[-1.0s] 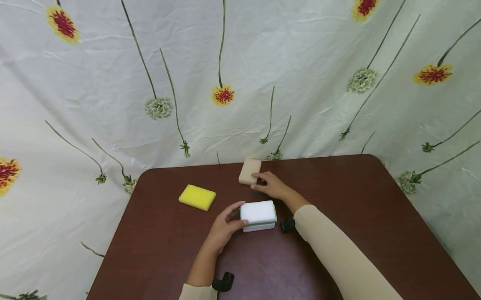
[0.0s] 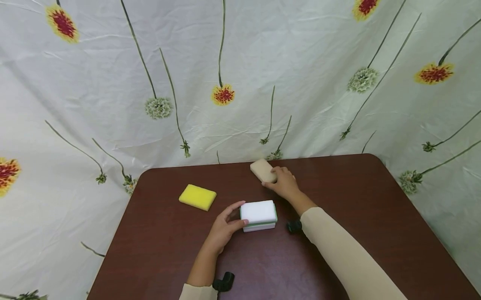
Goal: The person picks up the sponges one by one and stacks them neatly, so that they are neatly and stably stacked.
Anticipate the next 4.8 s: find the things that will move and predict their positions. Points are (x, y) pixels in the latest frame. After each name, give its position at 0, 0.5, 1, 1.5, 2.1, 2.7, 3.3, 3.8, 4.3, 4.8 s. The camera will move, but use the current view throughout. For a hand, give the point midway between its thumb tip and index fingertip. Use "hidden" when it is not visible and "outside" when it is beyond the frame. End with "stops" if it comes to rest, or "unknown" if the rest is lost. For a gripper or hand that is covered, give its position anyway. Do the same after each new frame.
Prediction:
beige sponge: (263, 172) (267, 172) (269, 173) (270, 173) (270, 176) (269, 178) (266, 187) (260, 201) (259, 207) (260, 207)
right hand: (257, 177) (263, 176) (266, 178) (270, 176) (273, 178) (274, 179) (272, 188) (266, 198) (265, 203) (265, 204)

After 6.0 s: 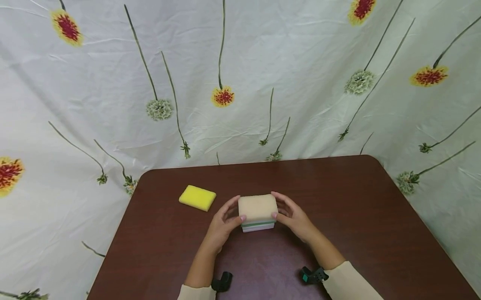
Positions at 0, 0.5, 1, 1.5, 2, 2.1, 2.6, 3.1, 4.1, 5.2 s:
yellow sponge: (198, 198) (198, 198) (198, 198) (198, 198) (198, 198) (198, 198) (197, 198) (204, 200) (213, 204) (209, 202)
left hand: (233, 206) (226, 202) (209, 196) (194, 193) (181, 190) (178, 190) (174, 191) (179, 195) (191, 206) (189, 203)

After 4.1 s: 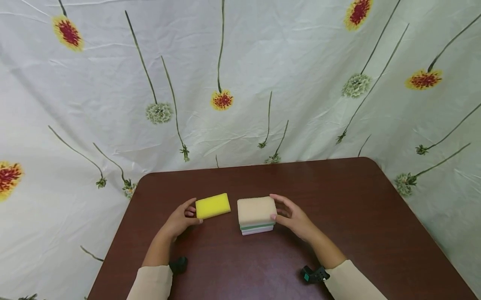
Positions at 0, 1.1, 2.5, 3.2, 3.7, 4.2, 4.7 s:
yellow sponge: (213, 207) (209, 204) (222, 197) (239, 200) (247, 203) (254, 203) (255, 204)
left hand: (191, 209) (188, 206) (198, 200) (213, 202) (222, 204) (228, 204) (230, 205)

